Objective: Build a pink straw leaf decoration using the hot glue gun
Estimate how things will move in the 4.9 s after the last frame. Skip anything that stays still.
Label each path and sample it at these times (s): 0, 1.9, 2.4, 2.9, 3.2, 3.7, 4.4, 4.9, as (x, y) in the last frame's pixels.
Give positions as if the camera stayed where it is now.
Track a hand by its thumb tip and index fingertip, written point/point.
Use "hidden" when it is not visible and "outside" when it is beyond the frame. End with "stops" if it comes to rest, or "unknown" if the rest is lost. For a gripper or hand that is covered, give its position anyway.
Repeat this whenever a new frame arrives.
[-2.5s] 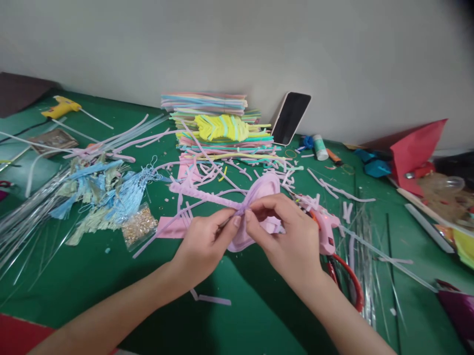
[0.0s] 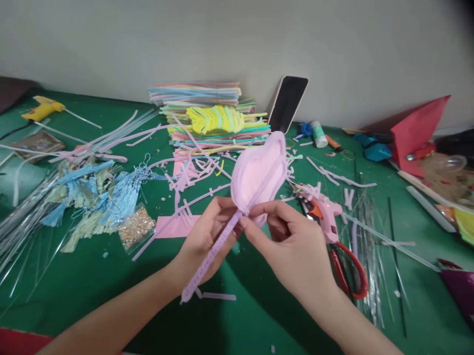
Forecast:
pink leaf-shaped fan decoration: (256, 181) (225, 175) stops
left hand: (251, 228)/(239, 210) (240, 217)/(226, 210) (238, 224)/(222, 204) (239, 214)/(232, 197) (238, 212)/(231, 191) (238, 211)/(229, 194) (240, 214)/(233, 204) (239, 214)/(233, 206)

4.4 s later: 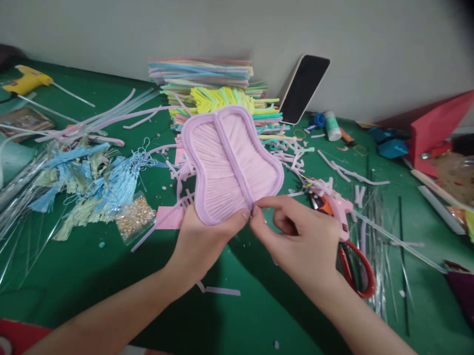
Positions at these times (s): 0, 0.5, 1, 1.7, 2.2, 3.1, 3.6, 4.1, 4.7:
pink leaf-shaped fan decoration: (233, 166) (231, 163) (232, 163) (234, 168) (249, 187) (251, 188) (253, 187) (253, 184) (259, 186)
right hand: (261, 209)/(258, 214) (261, 207)/(259, 208) (262, 207)/(260, 213) (266, 211)/(255, 206) (262, 218)/(252, 217) (250, 216)/(246, 217) (247, 216)/(248, 216) (245, 218)/(247, 221) (253, 225)/(254, 230)

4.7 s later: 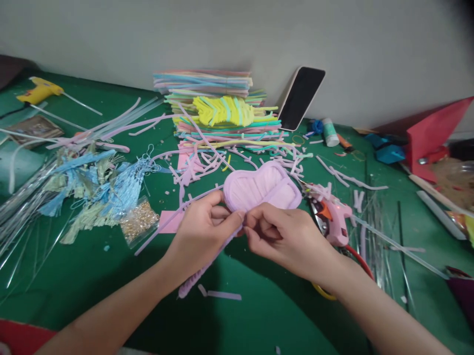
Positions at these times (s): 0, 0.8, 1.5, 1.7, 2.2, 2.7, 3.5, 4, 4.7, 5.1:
pink leaf-shaped fan decoration: (259, 191) (247, 179) (247, 166) (242, 163) (232, 165) (234, 165) (244, 190) (203, 163) (214, 161) (215, 157)
left hand: (249, 214)/(242, 211) (242, 204)/(234, 192) (234, 189)/(227, 176) (236, 190)/(227, 173) (239, 197)/(231, 179) (233, 192)/(227, 173) (238, 199)/(233, 178) (176, 160)/(187, 158) (177, 156)/(195, 154) (177, 157)/(194, 162)
right hand: (253, 229)/(254, 234) (249, 210)/(249, 215) (249, 232)/(253, 245) (250, 223)/(251, 223) (255, 192)/(263, 210) (257, 198)/(264, 214) (248, 219)/(266, 240) (274, 206)/(263, 198) (287, 143)/(285, 127) (200, 211)/(199, 209)

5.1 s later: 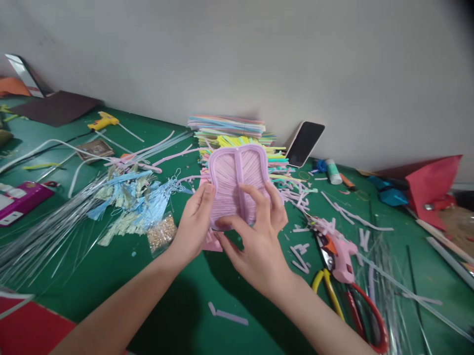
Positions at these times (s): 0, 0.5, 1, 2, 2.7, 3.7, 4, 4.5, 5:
pink leaf-shaped fan decoration: (238, 187) (238, 186) (247, 213) (259, 236) (293, 229) (301, 262) (277, 258) (265, 284) (264, 288)
short lilac pipe cleaner piece: (232, 318) (232, 318) (232, 318) (232, 318) (256, 309) hidden hidden hidden hidden
left hand: (212, 185)/(221, 188) (215, 183)/(221, 196) (231, 193)/(235, 201) (242, 205)/(244, 217) (269, 317)/(261, 308) (271, 256)/(279, 240) (256, 232)/(251, 219) (253, 255)/(228, 259) (221, 211)/(221, 216)
right hand: (222, 228)/(222, 227) (231, 226)/(227, 227) (276, 230)/(290, 206) (281, 235)/(275, 232) (340, 239)/(306, 223) (300, 263)/(279, 233) (307, 241)/(269, 239) (279, 262)/(286, 278) (282, 228)/(277, 228)

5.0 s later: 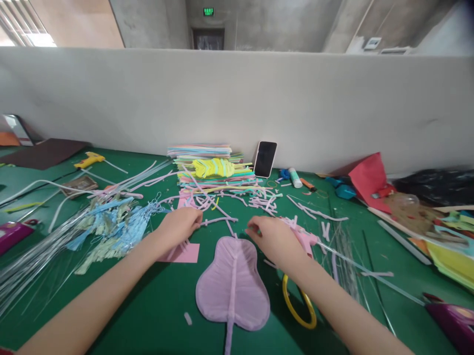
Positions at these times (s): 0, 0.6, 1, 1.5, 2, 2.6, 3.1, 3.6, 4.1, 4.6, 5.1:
pink leaf-shaped fan decoration: (233, 288) (233, 288) (233, 288) (233, 288) (233, 288) (233, 288) (233, 288) (234, 291) (235, 294) (250, 227) hidden
long lilac pipe cleaner: (177, 241) (177, 245) (179, 243) (197, 259) (183, 241) (184, 244) (173, 260) hidden hidden hidden hidden
pink paper rectangle: (181, 253) (181, 253) (181, 253) (184, 251) (188, 249) (193, 240) (188, 256) stops
left hand: (197, 224)/(197, 228) (207, 225)/(212, 220) (221, 222)/(219, 223) (216, 241)/(216, 251) (215, 224)/(216, 225) (205, 219)/(204, 220) (224, 236)/(216, 240) (230, 249)/(221, 243) (235, 243)/(235, 233) (248, 188)/(254, 184) (214, 169)/(258, 155)
right hand: (250, 230)/(247, 231) (233, 234)/(232, 235) (233, 231)/(230, 234) (235, 224)/(237, 230) (237, 232)/(234, 229) (238, 237)/(228, 236) (235, 238)/(230, 236) (234, 245)/(231, 240) (237, 242)/(237, 239) (263, 195)/(259, 195) (273, 186)/(268, 176)

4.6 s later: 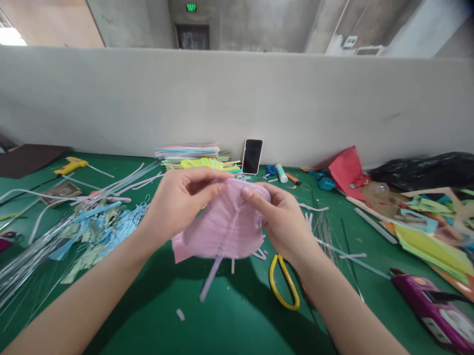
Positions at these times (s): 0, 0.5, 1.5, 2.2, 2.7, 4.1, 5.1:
pink leaf-shaped fan decoration: (225, 223) (214, 176) (236, 208) (232, 220) (240, 237) (244, 225) (233, 223)
left hand: (228, 187)/(233, 183) (189, 172)/(222, 158) (226, 193)/(248, 184) (236, 212)/(242, 197) (237, 229)/(246, 212) (243, 216)/(263, 222) (228, 207)/(240, 208)
right hand: (242, 193)/(240, 193) (244, 185)/(237, 176) (242, 198)/(253, 195) (244, 219)/(262, 228) (265, 225)/(262, 228) (282, 209)/(278, 223) (261, 209)/(251, 210)

